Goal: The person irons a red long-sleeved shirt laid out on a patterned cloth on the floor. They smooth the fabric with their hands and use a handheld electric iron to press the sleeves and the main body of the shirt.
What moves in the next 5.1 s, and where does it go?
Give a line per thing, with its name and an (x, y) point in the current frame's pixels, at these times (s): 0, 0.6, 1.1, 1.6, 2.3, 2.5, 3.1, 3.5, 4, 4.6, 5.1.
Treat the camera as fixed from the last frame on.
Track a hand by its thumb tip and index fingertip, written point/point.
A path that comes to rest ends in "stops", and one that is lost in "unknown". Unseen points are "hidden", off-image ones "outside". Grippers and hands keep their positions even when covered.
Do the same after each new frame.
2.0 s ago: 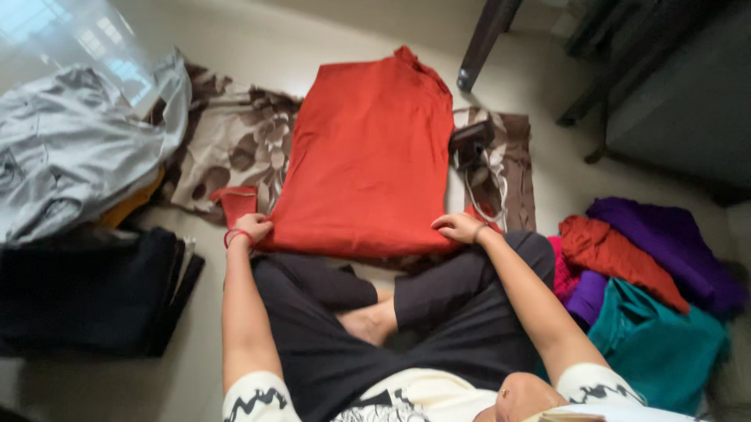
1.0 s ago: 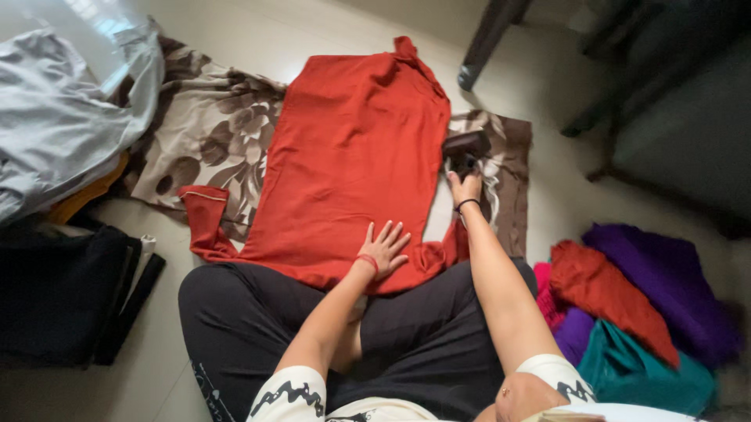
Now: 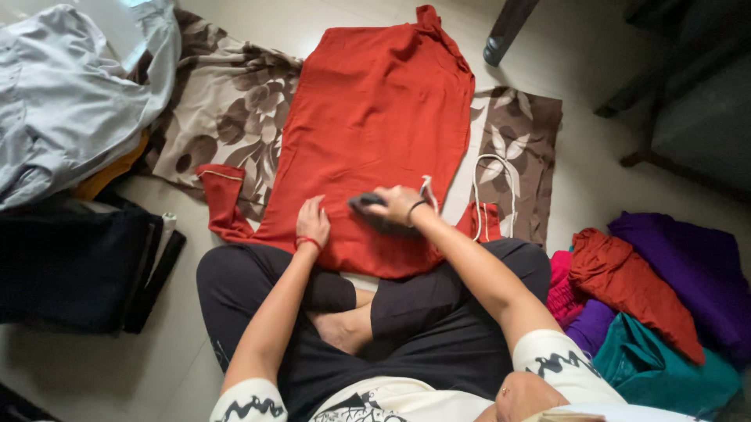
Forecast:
black electric iron: (386, 213) (419, 167) (422, 189) (441, 153) (411, 170) (397, 186) (403, 126) (382, 162) (362, 145) (353, 141) (334, 148)
left hand: (324, 209)/(322, 193) (353, 232)/(328, 199) (361, 209)/(349, 189) (370, 209)/(358, 188) (365, 210)/(354, 188) (342, 208)/(335, 184) (347, 205)/(328, 168) (332, 192)/(313, 166) (319, 189)/(309, 167) (306, 172)/(306, 172) (302, 174)/(302, 171)
right hand: (370, 208)/(380, 197) (411, 138)/(430, 142) (420, 165)/(426, 169) (447, 129)/(452, 134) (415, 147)/(422, 151) (401, 163)/(407, 169) (410, 103)/(414, 109) (389, 140)/(393, 145) (369, 124)/(374, 130) (358, 115)/(362, 121) (340, 126)/(346, 133)

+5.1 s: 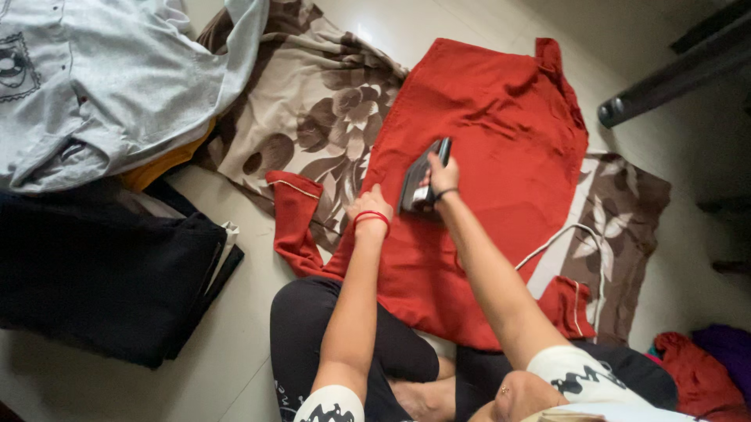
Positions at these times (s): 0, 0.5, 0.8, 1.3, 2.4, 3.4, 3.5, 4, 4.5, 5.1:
black electric iron: (424, 181) (427, 133) (397, 168) (395, 150) (411, 212) (512, 243) (497, 241) (438, 220) (541, 226) (619, 226)
left hand: (378, 198)/(375, 193) (380, 186)/(370, 158) (349, 169)/(326, 151) (347, 172)/(327, 158) (385, 208)/(380, 191) (389, 232)/(386, 200) (383, 233)/(384, 197) (373, 209)/(369, 192) (384, 214)/(377, 198) (406, 230)/(400, 205)
right hand: (431, 154)/(434, 162) (434, 102)/(435, 108) (402, 142)/(407, 148) (402, 121)/(405, 128) (400, 186)/(406, 186) (512, 212)/(512, 214) (493, 212)/(492, 214) (426, 195)/(429, 195) (538, 197)/(537, 202) (601, 211)/(606, 214)

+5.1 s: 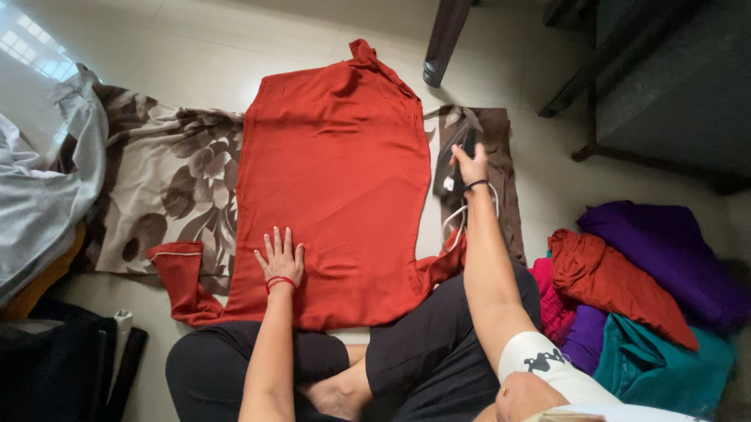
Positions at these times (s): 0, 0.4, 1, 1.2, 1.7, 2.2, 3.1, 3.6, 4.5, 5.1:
red long-sleeved shirt: (331, 193) (331, 193) (330, 200) (334, 202) (331, 200) (312, 223) (327, 235) (334, 245) (326, 246) (310, 214)
black electric iron: (458, 155) (474, 142) (465, 164) stops
left hand: (301, 246)/(286, 227) (300, 244)/(288, 228) (252, 219)/(231, 209) (252, 204)/(231, 202) (258, 174)/(244, 177) (195, 171)/(194, 161) (209, 269)/(197, 260) (277, 175)/(263, 168) (266, 155)/(275, 149) (257, 145)/(243, 125)
right hand: (454, 149)/(461, 149) (464, 148)/(475, 145) (422, 183)/(439, 188) (406, 189)/(432, 182) (402, 171)/(408, 171) (431, 167)/(432, 156) (418, 248)/(436, 231) (388, 154)/(398, 143) (370, 148)/(359, 139) (357, 144)/(369, 123)

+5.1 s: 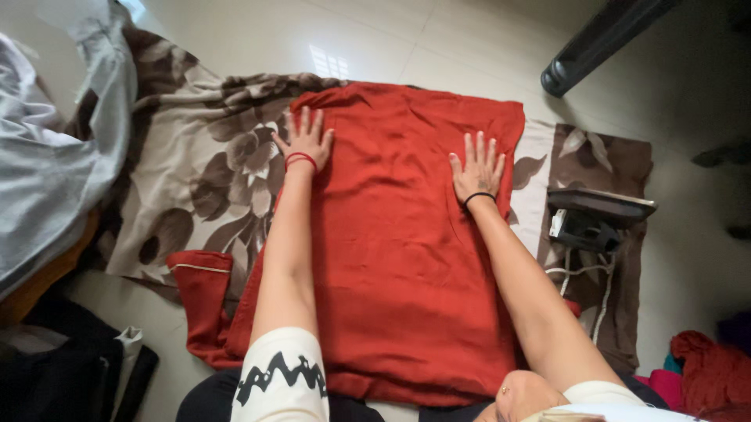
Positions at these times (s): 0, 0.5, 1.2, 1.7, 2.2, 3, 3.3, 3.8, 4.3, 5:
red long-sleeved shirt: (390, 244) (390, 244) (390, 244) (390, 244) (390, 244) (411, 249) (410, 247) stops
left hand: (331, 134)/(319, 107) (329, 97)/(303, 101) (271, 102)/(263, 108) (284, 149)/(265, 135) (427, 309)/(415, 266) (503, 315)/(501, 287) (507, 322)/(501, 290) (504, 319)/(499, 288) (505, 269)/(492, 268) (497, 264)/(490, 262)
right hand: (450, 157)/(469, 134) (451, 157)/(473, 134) (450, 158)/(473, 134) (454, 156)/(476, 134) (495, 277)/(495, 240) (506, 265)/(513, 266) (505, 263)/(512, 265) (505, 257)/(514, 259) (501, 256)/(509, 254) (500, 245)/(504, 253)

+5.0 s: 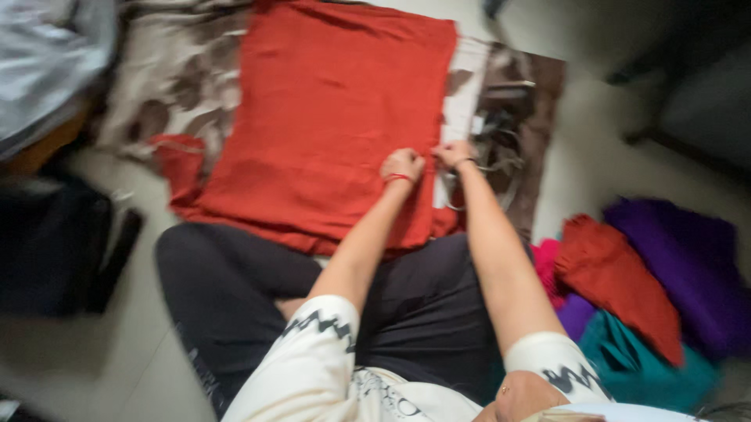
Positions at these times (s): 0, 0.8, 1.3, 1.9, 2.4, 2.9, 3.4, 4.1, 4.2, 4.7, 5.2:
black electric iron: (502, 105) (502, 105) (502, 105) (502, 105) (502, 105) (502, 105) (502, 105) (508, 83) (478, 99) (394, 172) (400, 154)
left hand: (421, 159)/(416, 159) (409, 149)/(404, 148) (409, 148)/(404, 150) (399, 154)/(397, 132) (376, 151)/(367, 134) (358, 151)/(353, 149) (422, 213)/(426, 192) (350, 210)/(346, 189) (333, 209)/(328, 189) (347, 223)/(348, 213) (364, 237)/(369, 228)
right hand: (429, 148)/(432, 155) (435, 150)/(434, 153) (437, 150)/(434, 154) (436, 149)/(441, 156) (436, 154)/(443, 156) (435, 153)/(442, 156) (472, 128)/(475, 132) (498, 83)/(502, 80) (499, 81)/(499, 78) (397, 142)/(398, 149) (412, 123)/(413, 134)

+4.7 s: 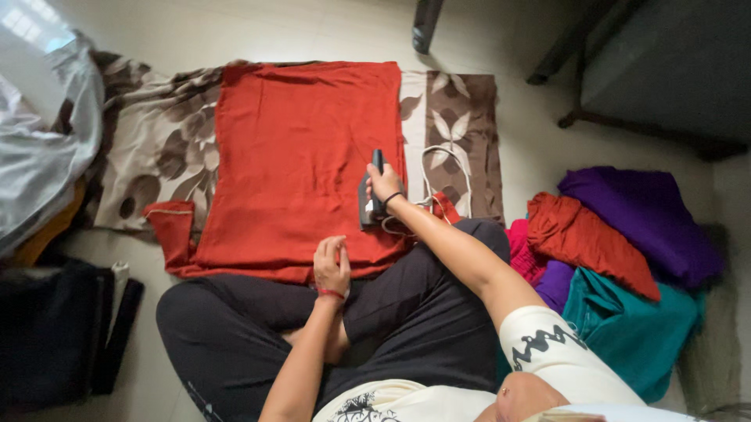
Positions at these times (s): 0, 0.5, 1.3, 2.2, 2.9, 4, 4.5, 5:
black electric iron: (374, 193) (376, 177) (375, 189) (408, 178) (415, 170) (410, 171) stops
left hand: (343, 246)/(342, 237) (361, 253)/(364, 244) (333, 234)/(334, 225) (342, 186)/(335, 184) (333, 184)/(331, 184) (371, 210)/(367, 194) stops
right hand: (370, 167)/(373, 173) (379, 148)/(382, 157) (372, 160)/(376, 169) (407, 150)/(411, 158) (413, 142)/(417, 152) (408, 143)/(412, 152) (408, 145)/(413, 154) (402, 146)/(409, 156)

